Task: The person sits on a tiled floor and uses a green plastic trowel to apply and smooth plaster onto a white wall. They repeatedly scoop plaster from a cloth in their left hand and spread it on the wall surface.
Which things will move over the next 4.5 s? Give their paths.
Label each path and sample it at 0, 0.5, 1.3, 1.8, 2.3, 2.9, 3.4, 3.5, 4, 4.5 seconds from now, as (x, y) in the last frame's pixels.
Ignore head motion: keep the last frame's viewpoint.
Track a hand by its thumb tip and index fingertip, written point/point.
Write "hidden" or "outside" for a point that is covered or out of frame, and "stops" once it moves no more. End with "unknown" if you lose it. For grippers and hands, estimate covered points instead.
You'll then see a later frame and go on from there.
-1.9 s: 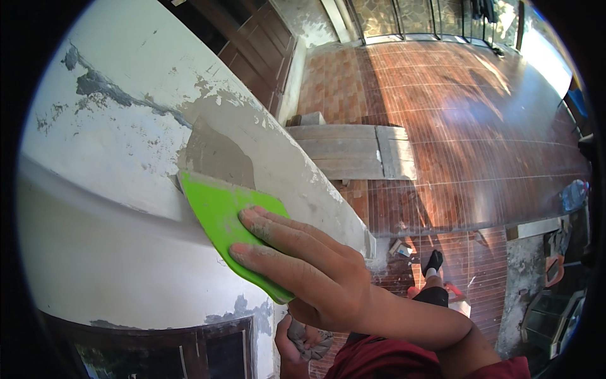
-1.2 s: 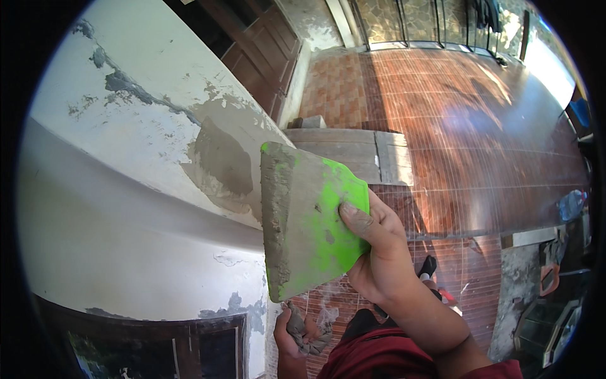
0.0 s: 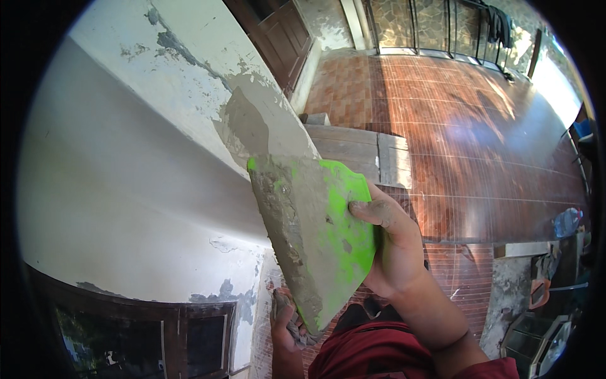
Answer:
green plastic trowel: (312, 232) (284, 257) (296, 258) (308, 254) (284, 259) (263, 269) (269, 272) (269, 273) (265, 278) (259, 285)
crumpled gray plaster cloth: (296, 325) (277, 332) (284, 338) (285, 337) (282, 326) (269, 331) (272, 333) (272, 335) (274, 341) (267, 346)
left hand: (277, 305)/(296, 300) (271, 320)/(252, 304) (292, 310)/(275, 314) (300, 307)/(278, 318) (270, 306)/(254, 304) (255, 315)/(236, 306) (258, 319)/(241, 306) (259, 321)/(242, 308) (261, 326)/(241, 322) (256, 331)/(238, 327)
right hand: (350, 205)/(322, 171) (317, 261)/(315, 234) (301, 285)/(294, 272) (297, 288)/(294, 277) (328, 282)/(324, 274) (381, 257)/(386, 258) (380, 264)/(382, 261) (377, 270)/(379, 264) (353, 279)/(358, 275) (358, 278)/(355, 289)

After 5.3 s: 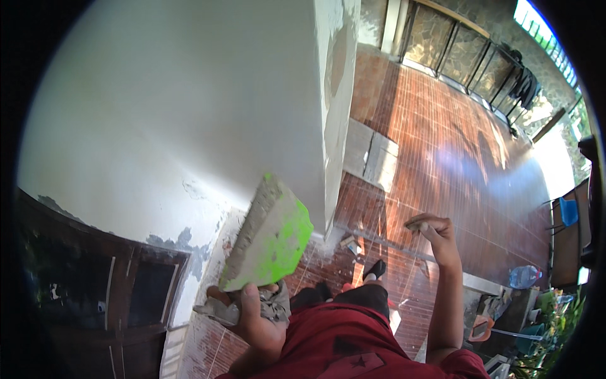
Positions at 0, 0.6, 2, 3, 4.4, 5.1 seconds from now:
green plastic trowel: (270, 235) (371, 217) (387, 103) (385, 83) (351, 199) (323, 226)
crumpled gray plaster cloth: (259, 305) (325, 278) (288, 279) (286, 273) (294, 293) (287, 312)
left hand: (253, 287)/(230, 281) (331, 256)/(313, 252) (286, 259)/(279, 261) (282, 252)/(275, 254) (321, 267)/(283, 266) (308, 282)/(260, 257)
right hand: (414, 230)/(407, 222) (392, 227)/(379, 213) (384, 129)/(384, 111) (387, 110)/(389, 84) (377, 210)/(357, 185) (376, 234)/(371, 195)

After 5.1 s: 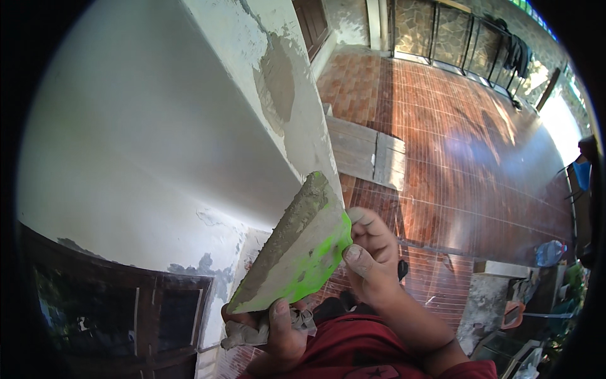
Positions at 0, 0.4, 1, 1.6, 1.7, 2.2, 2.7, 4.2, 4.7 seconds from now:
green plastic trowel: (295, 248) (294, 247) (297, 253) (297, 267) (297, 265) (301, 257) (292, 260) (266, 79) (328, 121)
crumpled gray plaster cloth: (267, 329) (264, 329) (265, 330) (261, 333) (260, 332) (259, 334) (260, 324) (288, 296) (289, 291)
left hand: (283, 302)/(242, 280) (277, 306)/(235, 273) (284, 301)/(250, 301) (282, 305)/(250, 316) (279, 305)/(248, 314) (280, 311)/(250, 315) (275, 298)/(242, 300) (286, 276)/(272, 286) (287, 273)/(273, 283)
right hand: (344, 252)/(338, 212) (318, 281)/(314, 248) (351, 251)/(350, 230) (312, 276)/(320, 216) (310, 276)/(318, 216) (276, 311)/(278, 271) (358, 260)/(309, 246) (285, 133)/(283, 83) (331, 159)/(335, 123)

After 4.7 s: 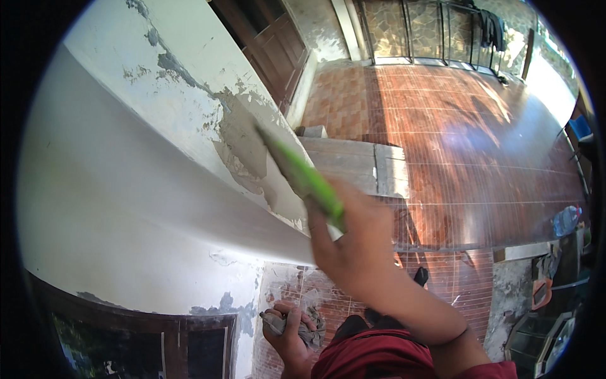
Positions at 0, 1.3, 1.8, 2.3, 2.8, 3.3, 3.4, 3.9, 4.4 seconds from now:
green plastic trowel: (298, 175) (259, 322) (254, 323) (256, 318) (256, 318) (260, 317) (261, 316) (278, 302) (313, 277)
crumpled gray plaster cloth: (301, 327) (299, 346) (294, 346) (293, 344) (294, 343) (294, 344) (294, 344) (295, 339) (289, 334)
left hand: (297, 310)/(285, 322) (268, 341)/(274, 329) (262, 341)/(273, 331) (262, 336)/(273, 325) (261, 336)/(275, 327) (264, 335)/(278, 328) (265, 335)/(279, 328) (281, 326)/(274, 314) (309, 314)/(290, 306)
right hand: (308, 211)/(305, 176) (265, 179)/(245, 144) (271, 174)/(256, 140) (267, 177)/(248, 150) (270, 169)/(283, 150) (293, 180)/(302, 171) (295, 184)/(301, 173) (335, 240)/(337, 231) (370, 254)/(364, 231)

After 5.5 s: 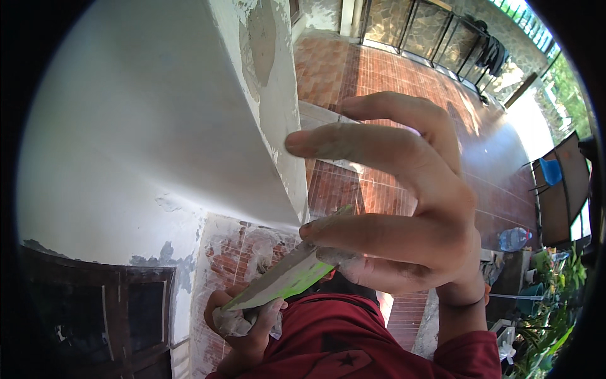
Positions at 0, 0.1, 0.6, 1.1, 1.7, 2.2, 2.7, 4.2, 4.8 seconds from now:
green plastic trowel: (289, 270) (288, 272) (285, 273) (282, 269) (276, 259) (283, 268) (282, 265) (224, 259) (241, 260)
crumpled gray plaster cloth: (242, 321) (242, 322) (237, 322) (235, 318) (230, 316) (233, 321) (232, 322) (210, 319) (217, 316)
left hand: (277, 300)/(240, 303) (276, 301)/(240, 304) (272, 302)/(234, 306) (268, 299)/(230, 304) (260, 297)/(226, 298) (265, 299)/(230, 305) (263, 300)/(227, 306) (219, 296)/(199, 303) (230, 294)/(207, 305)
right hand: (338, 254)/(330, 226) (336, 260)/(328, 230) (331, 268)/(324, 235) (325, 264)/(322, 230) (317, 251)/(308, 226) (309, 252)/(314, 221) (315, 244)/(317, 217) (327, 216)/(320, 218) (331, 218)/(331, 210)

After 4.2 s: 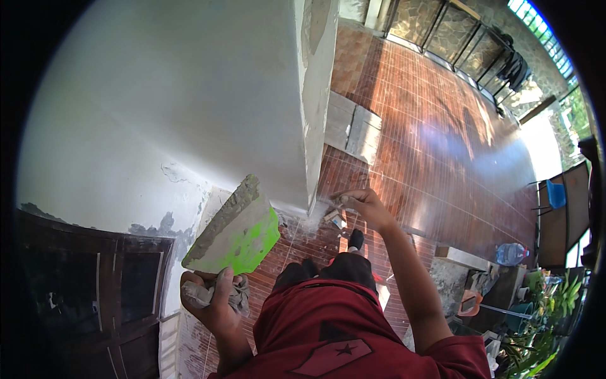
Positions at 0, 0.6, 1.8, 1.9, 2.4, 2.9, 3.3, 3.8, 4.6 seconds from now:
green plastic trowel: (237, 232) (255, 234) (390, 112) (405, 61) (306, 40) (333, 8) (364, 98) (391, 62) (366, 25)
crumpled gray plaster cloth: (214, 296) (222, 293) (298, 239) (299, 241) (277, 252) (255, 266) (245, 270) (244, 271) (250, 275)
left hand: (226, 272)/(204, 278) (239, 270)/(212, 280) (305, 215)/(286, 227) (302, 218)/(282, 232) (282, 231)/(268, 243) (254, 242)/(244, 252) (245, 247)/(232, 258) (236, 248)/(224, 256) (235, 250)/(224, 263)
right hand: (342, 201)/(335, 201) (343, 204)/(344, 196) (404, 142)/(404, 118) (405, 101)/(417, 73) (301, 110)/(308, 52) (334, 68)/(346, 17) (368, 136)/(387, 101) (407, 86)/(418, 62) (366, 72)/(383, 31)

